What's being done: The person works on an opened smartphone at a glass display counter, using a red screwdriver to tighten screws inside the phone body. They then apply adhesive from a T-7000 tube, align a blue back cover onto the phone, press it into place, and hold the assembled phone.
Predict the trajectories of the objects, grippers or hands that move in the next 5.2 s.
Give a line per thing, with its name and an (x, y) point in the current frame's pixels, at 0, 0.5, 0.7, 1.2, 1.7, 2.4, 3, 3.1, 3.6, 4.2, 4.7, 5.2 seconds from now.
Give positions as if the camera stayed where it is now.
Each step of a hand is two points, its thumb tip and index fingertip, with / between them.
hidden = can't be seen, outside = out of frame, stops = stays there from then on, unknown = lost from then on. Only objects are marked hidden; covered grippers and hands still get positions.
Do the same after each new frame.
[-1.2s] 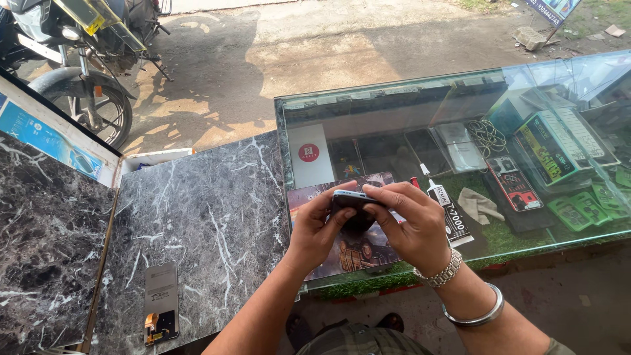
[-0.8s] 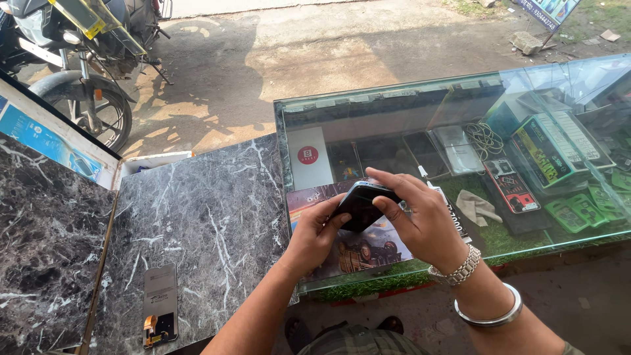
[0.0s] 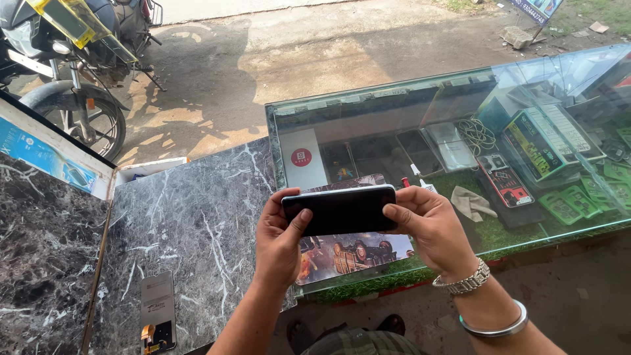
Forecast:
black smartphone with light blue back: (339, 211) (331, 221) (330, 220) (316, 206) (314, 200) (321, 199) (325, 204) (324, 204) (321, 203) (321, 203) (323, 203) (326, 204)
small silver SIM tray: hidden (375, 199) (375, 199) (375, 199) (375, 199) (366, 194) (339, 203) (337, 206) (336, 202) (338, 203) (341, 204) (342, 207)
tiny red and white SIM card: hidden hidden hidden hidden (393, 224) (393, 224) (393, 224) (393, 224) (393, 224) (373, 212) (356, 202) (349, 205)
left hand: (307, 212)/(299, 191) (296, 213)/(290, 181) (295, 209)/(288, 176) (331, 222)/(315, 197) (313, 206)/(308, 180) (325, 208)/(333, 200) (334, 214)/(335, 209) (334, 213)/(335, 211) (328, 209)/(330, 213) (330, 210)/(330, 215) (333, 210)/(332, 214) (335, 212)/(334, 217)
right hand: (393, 206)/(384, 196) (388, 220)/(379, 208) (389, 223)/(381, 211) (370, 228)/(367, 222) (414, 201)/(423, 205) (370, 199)/(362, 190) (349, 198)/(349, 193) (348, 199)/(347, 194) (397, 208)/(403, 203) (398, 227)/(403, 226) (369, 209)/(361, 202) (359, 206)/(365, 195)

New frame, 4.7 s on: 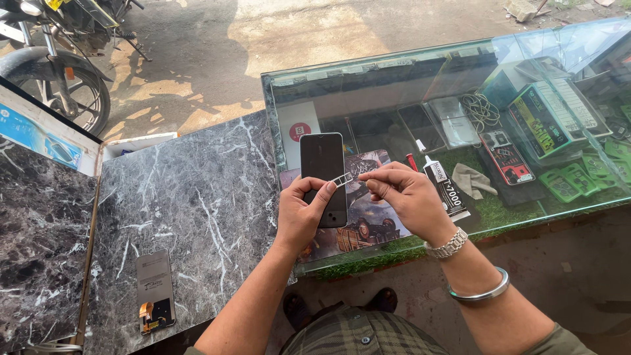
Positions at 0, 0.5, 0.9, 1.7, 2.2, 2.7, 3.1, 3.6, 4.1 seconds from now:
black smartphone with light blue back: (323, 179) (326, 181) (332, 182) (337, 185) (341, 186) (358, 193) (364, 205) (362, 208) (359, 204)
small silver SIM tray: (342, 180) (343, 184) (347, 192) (351, 197) (355, 201) (397, 143) (385, 173) (381, 185) hidden
left hand: (333, 187)/(332, 192) (336, 189)/(334, 194) (342, 196)/(338, 198) (347, 204)/(342, 201) (350, 205)/(346, 203) (341, 214)/(359, 208) (346, 227)/(357, 225) (346, 228)/(356, 227) (341, 216)/(363, 210)
right hand: (371, 186)/(362, 179) (360, 183)/(366, 172) (362, 190)/(363, 176) (365, 195)/(364, 191) (369, 204)/(360, 197) (399, 156)/(398, 134) (389, 181)/(382, 162) (385, 191)/(379, 181) (374, 198)/(375, 174)

